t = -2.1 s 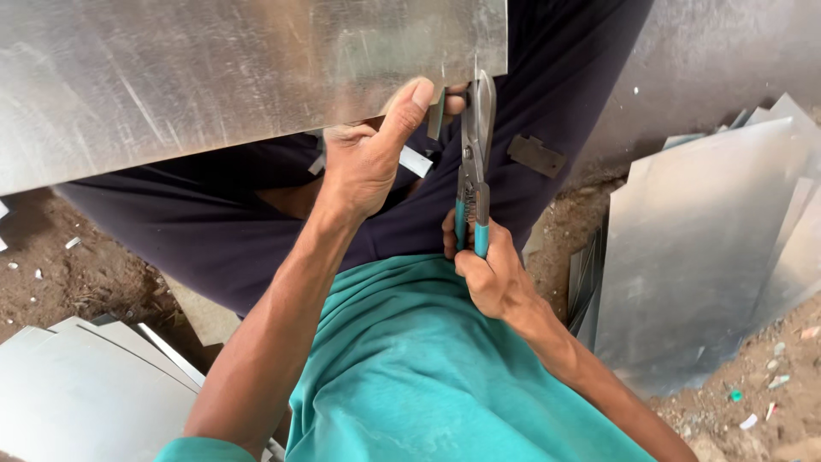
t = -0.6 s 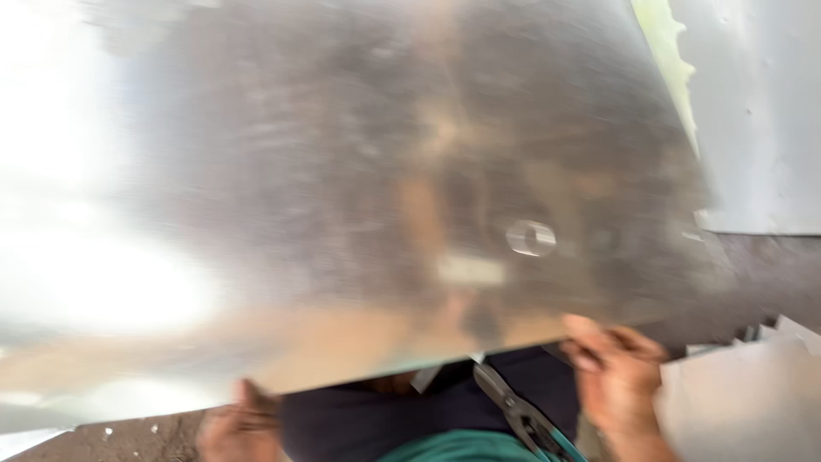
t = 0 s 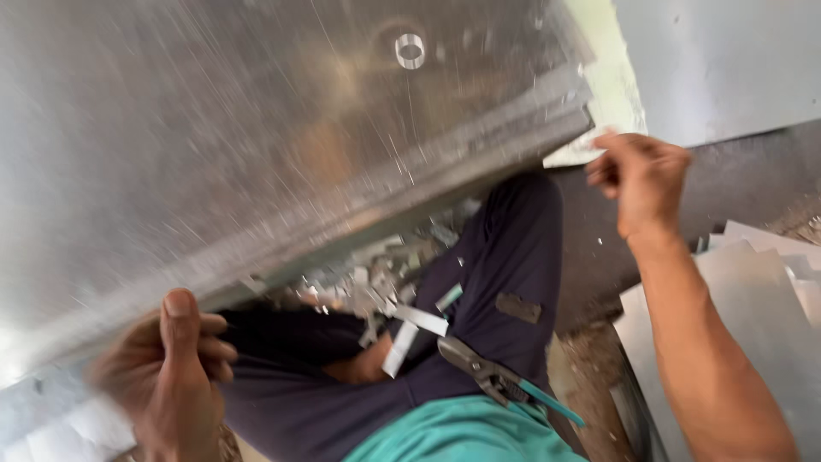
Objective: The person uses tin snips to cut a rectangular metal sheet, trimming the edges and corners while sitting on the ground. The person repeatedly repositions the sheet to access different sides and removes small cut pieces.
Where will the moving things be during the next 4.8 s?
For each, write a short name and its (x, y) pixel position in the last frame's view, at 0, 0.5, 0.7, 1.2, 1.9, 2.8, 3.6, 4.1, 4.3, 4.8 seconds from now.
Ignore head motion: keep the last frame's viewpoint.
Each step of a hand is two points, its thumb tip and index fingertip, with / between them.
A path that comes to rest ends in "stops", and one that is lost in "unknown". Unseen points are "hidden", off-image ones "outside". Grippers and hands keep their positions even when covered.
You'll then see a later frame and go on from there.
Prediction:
metal sheet with white stain and holes: (706, 71) (706, 71) (762, 94) outside (792, 165) (352, 249) (267, 292) (284, 294) (262, 299) (295, 304)
small dark metal template: (518, 307) (518, 307) (518, 307) (518, 307) (518, 307) (518, 307) (575, 209) (589, 210) (595, 210) (585, 233)
left hand: (192, 296)/(224, 315) (515, 222)/(508, 231) (556, 183)/(538, 187) (650, 172)/(616, 169) (650, 140)/(636, 147) (284, 315)/(271, 308) (380, 241)/(439, 196) (395, 243)/(436, 192) (397, 238)/(438, 196) (411, 244)/(442, 193)
right hand: (599, 141)/(590, 152) (602, 137)/(586, 144) (606, 120)/(582, 131) (785, 98)/(777, 95) (678, 365)/(658, 366) (599, 167)/(593, 157) (559, 227)/(563, 211) (476, 217)/(483, 206) (584, 189)/(573, 182) (466, 247)/(471, 237)

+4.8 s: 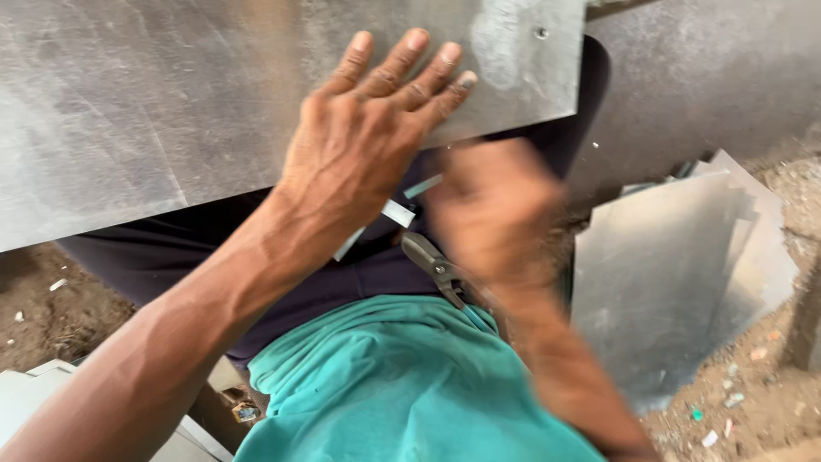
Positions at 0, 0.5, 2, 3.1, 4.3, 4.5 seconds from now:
metal sheet with white stain and holes: (257, 90) (291, 117) (229, 234) (272, 138) (249, 127) (236, 126)
tin snips with teal handles: (445, 275) (445, 275) (425, 271) (452, 222) (454, 192) (450, 198)
small dark metal template: (584, 182) (565, 200) (511, 149) stops
left hand: (400, 138)/(459, 80) (462, 201)/(493, 125) (278, 320)/(280, 290) (401, 162)/(402, 148) (394, 184)/(397, 171) (390, 185)/(392, 172)
right hand: (469, 158)/(480, 148) (521, 231)/(530, 199) (470, 321)/(447, 310) (450, 314)/(426, 269) (420, 266)/(407, 255) (424, 262)/(416, 258)

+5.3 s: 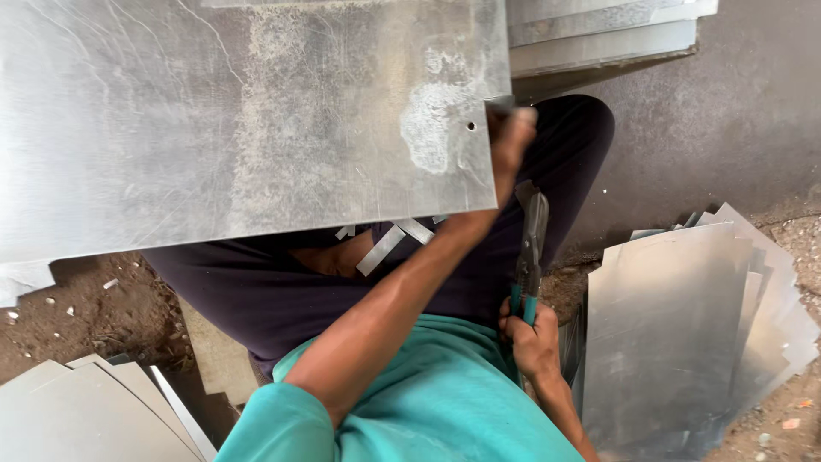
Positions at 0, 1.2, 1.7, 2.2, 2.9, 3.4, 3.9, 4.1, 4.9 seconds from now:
metal sheet with white stain and holes: (250, 115) (321, 65) (358, 64) (326, 97) (240, 186) (259, 190) (264, 190) (264, 188) (215, 167)
tin snips with teal handles: (529, 257) (537, 220) (535, 194) (528, 221) (476, 281) (431, 286) (420, 283) (427, 282) (491, 263)
left hand: (490, 170)/(484, 125) (514, 135)/(513, 128) (533, 136)/(527, 127) (530, 145)/(521, 153) (282, 298)/(269, 261) (289, 287)/(277, 252) (304, 293)/(303, 270) (301, 298)/(300, 281) (279, 231)/(305, 224)
right hand: (510, 323)/(502, 319) (508, 295)/(486, 251) (505, 265)/(490, 243) (508, 290)/(496, 284) (545, 331)/(495, 289) (486, 333)/(446, 309) (473, 325)/(458, 315) (474, 315)/(471, 306) (500, 328)/(489, 303)

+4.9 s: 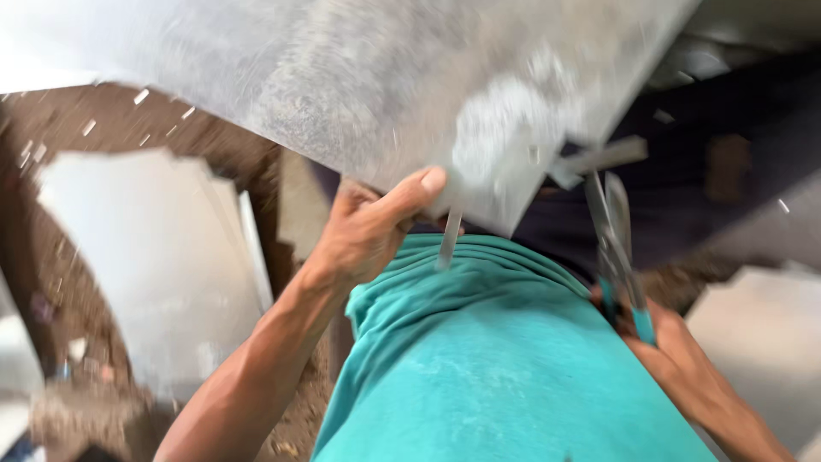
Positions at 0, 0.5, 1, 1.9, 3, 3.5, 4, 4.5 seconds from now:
metal sheet with white stain and holes: (378, 77) (413, 15) (417, 19) outside outside outside outside outside
tin snips with teal handles: (616, 263) (586, 208) (601, 203) (622, 201) (623, 164) (634, 192) (572, 183) (608, 185)
left hand: (433, 177)/(453, 172) (589, 112)/(582, 102) (599, 134)/(585, 119) (573, 93)/(580, 105) (587, 54)/(596, 62) (576, 73)/(585, 69) (586, 92)/(583, 77) (598, 97)/(592, 97)
right hand: (607, 337)/(592, 302) (546, 296)/(534, 251) (562, 286)/(549, 269) (627, 297)/(604, 255) (581, 244)/(581, 233) (657, 294)/(643, 272) (519, 287)/(520, 242) (572, 267)/(594, 249)

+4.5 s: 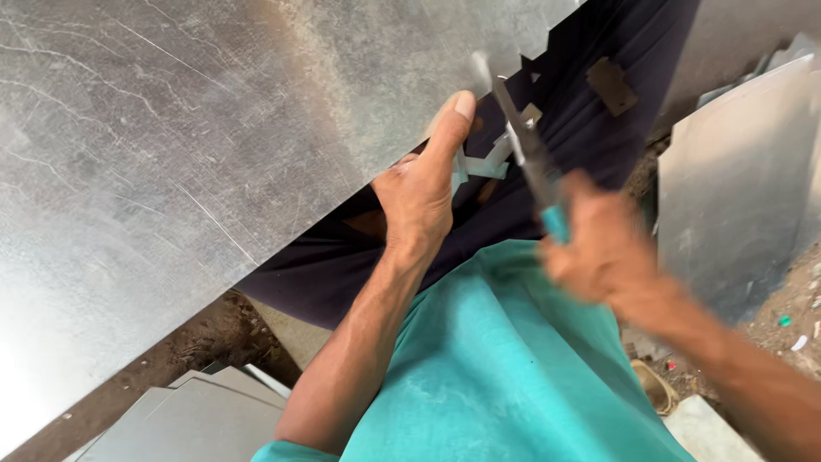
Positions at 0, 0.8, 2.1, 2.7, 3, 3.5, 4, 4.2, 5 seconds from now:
metal sheet with white stain and holes: (205, 148) (184, 169) (117, 242) (117, 248) (89, 266) (4, 337) (15, 329) outside (225, 233)
tin snips with teal handles: (529, 154) (529, 180) (417, 176) (407, 152) (506, 98) (540, 162) (522, 245) (504, 260) (504, 260)
left hand: (459, 110)/(460, 102) (119, 305)/(153, 306) (334, 134)/(344, 113) (346, 125)/(361, 100) (322, 123)/(340, 94) (221, 88)/(290, 48) (264, 116)/(276, 86) (295, 280)/(227, 178) (234, 388)/(245, 372)
right hand: (543, 244)/(552, 216) (546, 248)/(533, 246) (438, 300)/(409, 255) (412, 256)/(415, 246) (565, 174)/(570, 162) (591, 214)/(601, 208) (556, 289)/(586, 271) (420, 247)/(438, 219) (498, 99)/(503, 126)

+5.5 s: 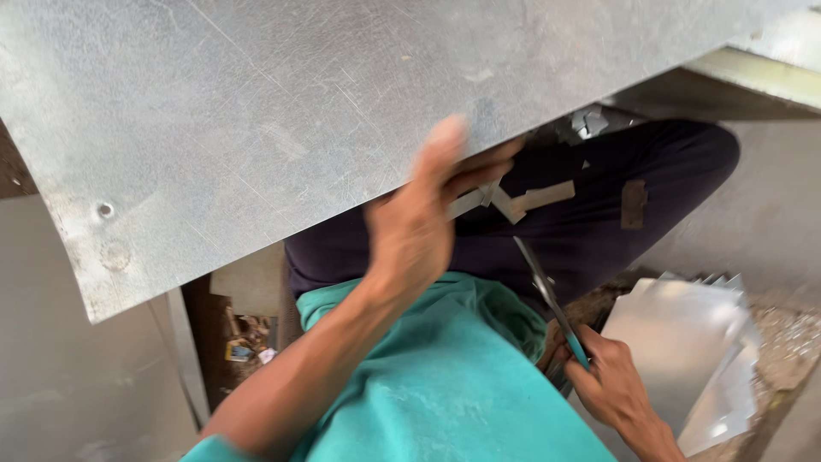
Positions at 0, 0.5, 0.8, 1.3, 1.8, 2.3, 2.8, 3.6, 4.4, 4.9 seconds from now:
metal sheet with white stain and holes: (308, 109) (312, 103) (311, 108) (319, 110) (316, 116) (309, 104) (304, 112) (298, 106) (539, 71) (497, 9)
tin snips with teal handles: (554, 302) (541, 231) (551, 210) (574, 207) (528, 221) (576, 207) (517, 313) (492, 293) stops
left hand: (450, 138)/(481, 123) (399, 163)/(417, 156) (413, 165)/(432, 161) (446, 162)/(452, 155) (523, 194)/(535, 159) (523, 90)/(534, 136) (572, 96)/(576, 92) (291, 209)/(301, 194) (530, 171)/(523, 185) (453, 102)/(450, 111)
right hand: (571, 359)/(570, 348) (585, 308)/(538, 264) (592, 276)/(563, 253) (607, 287)/(573, 254) (503, 309)/(499, 290) (595, 266)/(597, 249) (529, 349)/(536, 345) (479, 153)/(480, 146) (643, 184)/(660, 163) (560, 112)/(574, 99)

